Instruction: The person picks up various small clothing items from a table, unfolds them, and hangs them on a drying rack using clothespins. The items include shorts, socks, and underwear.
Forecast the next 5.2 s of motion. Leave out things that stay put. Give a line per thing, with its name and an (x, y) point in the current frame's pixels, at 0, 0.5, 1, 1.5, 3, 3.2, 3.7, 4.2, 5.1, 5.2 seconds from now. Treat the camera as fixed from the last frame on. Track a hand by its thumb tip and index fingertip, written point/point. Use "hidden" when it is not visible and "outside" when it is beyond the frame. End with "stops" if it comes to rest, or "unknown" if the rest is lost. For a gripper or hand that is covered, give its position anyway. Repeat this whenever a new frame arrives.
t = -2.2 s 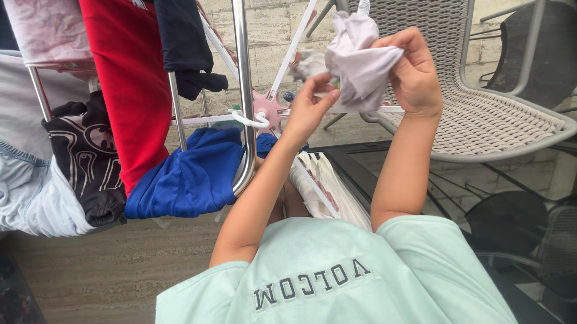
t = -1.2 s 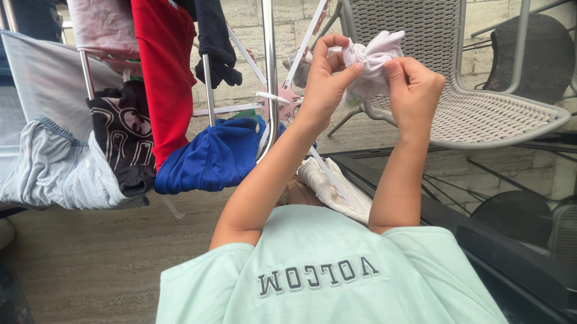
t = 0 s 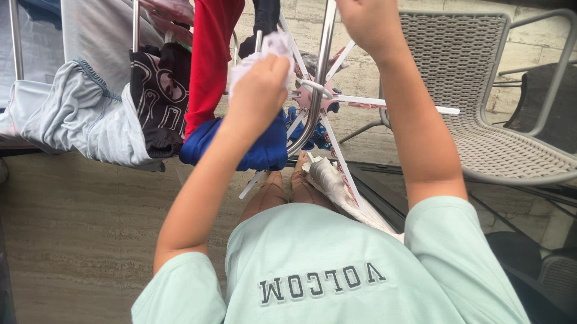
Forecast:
pale lilac underwear: (266, 52) (296, 42) (296, 68) (296, 90) (298, 86) (295, 82) hidden hidden hidden hidden
pink and white clothespin hanger: (314, 95) (314, 100) (309, 108) (316, 107) (313, 105) (314, 103) (313, 99) (313, 99) hidden hidden
left hand: (283, 81)/(282, 67) (283, 36)/(282, 34) (260, 54)/(252, 58) (291, 89)/(285, 85) (292, 75)/(291, 75) (292, 64)/(289, 63) (304, 86)/(297, 65) (195, 235)/(187, 226) outside outside
right hand: outside/(345, 4) (317, 72)/(310, 58) (298, 79)/(286, 61) (307, 79)/(299, 64) (295, 62)/(291, 55) (300, 68)/(297, 46) (342, 46)/(343, 32) (177, 254)/(167, 249) outside outside

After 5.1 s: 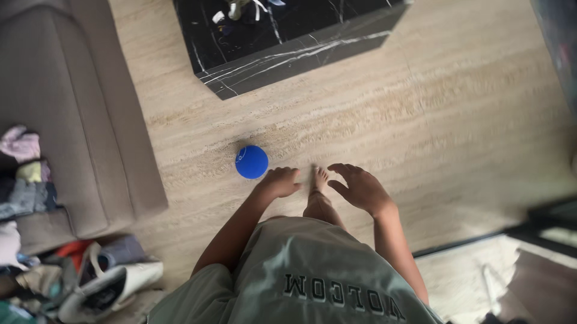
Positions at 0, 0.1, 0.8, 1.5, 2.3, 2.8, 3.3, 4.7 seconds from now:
olive green underwear with white trim: (242, 9) (242, 9) (242, 9) (240, 2) (231, 31) (235, 41) (220, 42) (274, 307)
left hand: (301, 187)/(296, 173) (301, 175)/(296, 162) (248, 87)/(240, 85) (245, 26)/(243, 31) (205, 3)/(210, 11) (214, 22)/(205, 21) (177, 3)/(143, 14) outside
right hand: (331, 183)/(332, 168) (331, 164)/(330, 150) (267, 41)/(267, 44) (241, 10)/outside outside outside outside outside

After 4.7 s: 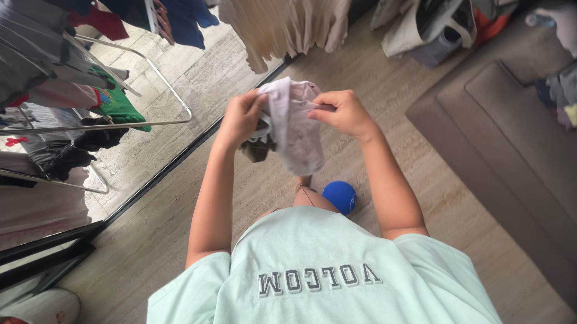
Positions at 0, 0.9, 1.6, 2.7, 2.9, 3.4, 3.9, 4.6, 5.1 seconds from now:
olive green underwear with white trim: (258, 141) (166, 35) outside outside outside outside outside outside outside
pinkish white underwear: (296, 121) outside outside outside outside outside outside stops
left hand: (264, 96)/(270, 98) (187, 36)/(191, 43) outside outside outside outside outside outside outside
right hand: (311, 116)/(311, 108) (205, 1)/outside outside outside outside outside outside outside outside

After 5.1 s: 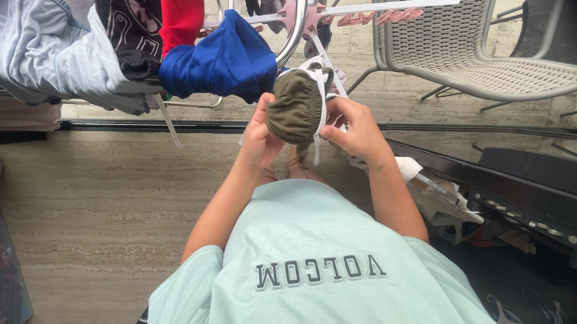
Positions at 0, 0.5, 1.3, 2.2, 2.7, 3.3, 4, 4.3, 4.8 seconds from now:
olive green underwear with white trim: (298, 106) (344, 119) (474, 60) (349, 68) (357, 83) (358, 75) (344, 25) hidden hidden
left hand: (279, 118)/(276, 101) (329, 121)/(336, 89) (417, 48)/(439, 7) (350, 66)/(345, 61) (357, 77)/(355, 57) (358, 62)/(347, 51) (321, 90)/(319, 85) (256, 144)/(256, 142) (188, 259)/(190, 256)
right hand: (319, 131)/(323, 116) (350, 129)/(351, 113) (495, 47)/(509, 46) (361, 31)/(358, 27) (364, 42)/(357, 41) (366, 44)/(367, 39) (364, 44)/(361, 53) (279, 107)/(277, 111) (155, 287)/(159, 286)

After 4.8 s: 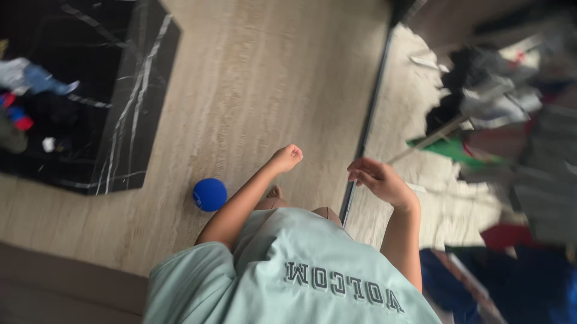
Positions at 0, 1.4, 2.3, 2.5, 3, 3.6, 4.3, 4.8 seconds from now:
blue and red sock: (20, 120) (20, 120) (20, 120) (24, 115) outside outside outside (14, 116)
left hand: (303, 156)/(300, 154) (97, 143)/(103, 143) (73, 121)/(76, 124) (64, 120)/(68, 122) outside outside outside (9, 121)/outside
right hand: (354, 172)/(349, 171) (83, 95)/(88, 100) (19, 112)/(21, 108) (18, 112)/(11, 103) outside outside outside (5, 112)/(7, 114)

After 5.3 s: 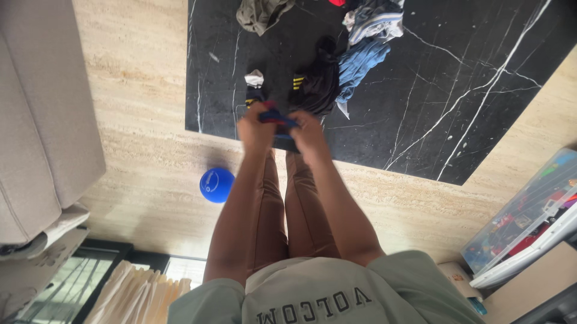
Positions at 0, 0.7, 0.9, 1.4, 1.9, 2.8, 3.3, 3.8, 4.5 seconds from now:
blue and red sock: (278, 121) (282, 132) (274, 146) (298, 125) (274, 105) (280, 92) (258, 105) (277, 145) (266, 154)
blue and red sock: (337, 3) (337, 3) (337, 3) (337, 3) (337, 3) (300, 68) (300, 73) (275, 73) (278, 120)
left hand: (272, 120)/(269, 110) (280, 129)/(277, 130) (271, 134)/(269, 136) (282, 124)/(287, 119) (245, 100)/(250, 97) (270, 56)/(277, 42) (231, 73)/(251, 76) (268, 100)/(282, 98) (265, 134)/(270, 128)
right hand: (293, 130)/(286, 118) (284, 132)/(280, 120) (284, 151)/(279, 148) (318, 127)/(299, 137) (308, 59)/(305, 63) (330, 67)/(322, 52) (364, 49)/(352, 63) (284, 106)/(296, 89) (288, 133)/(289, 124)

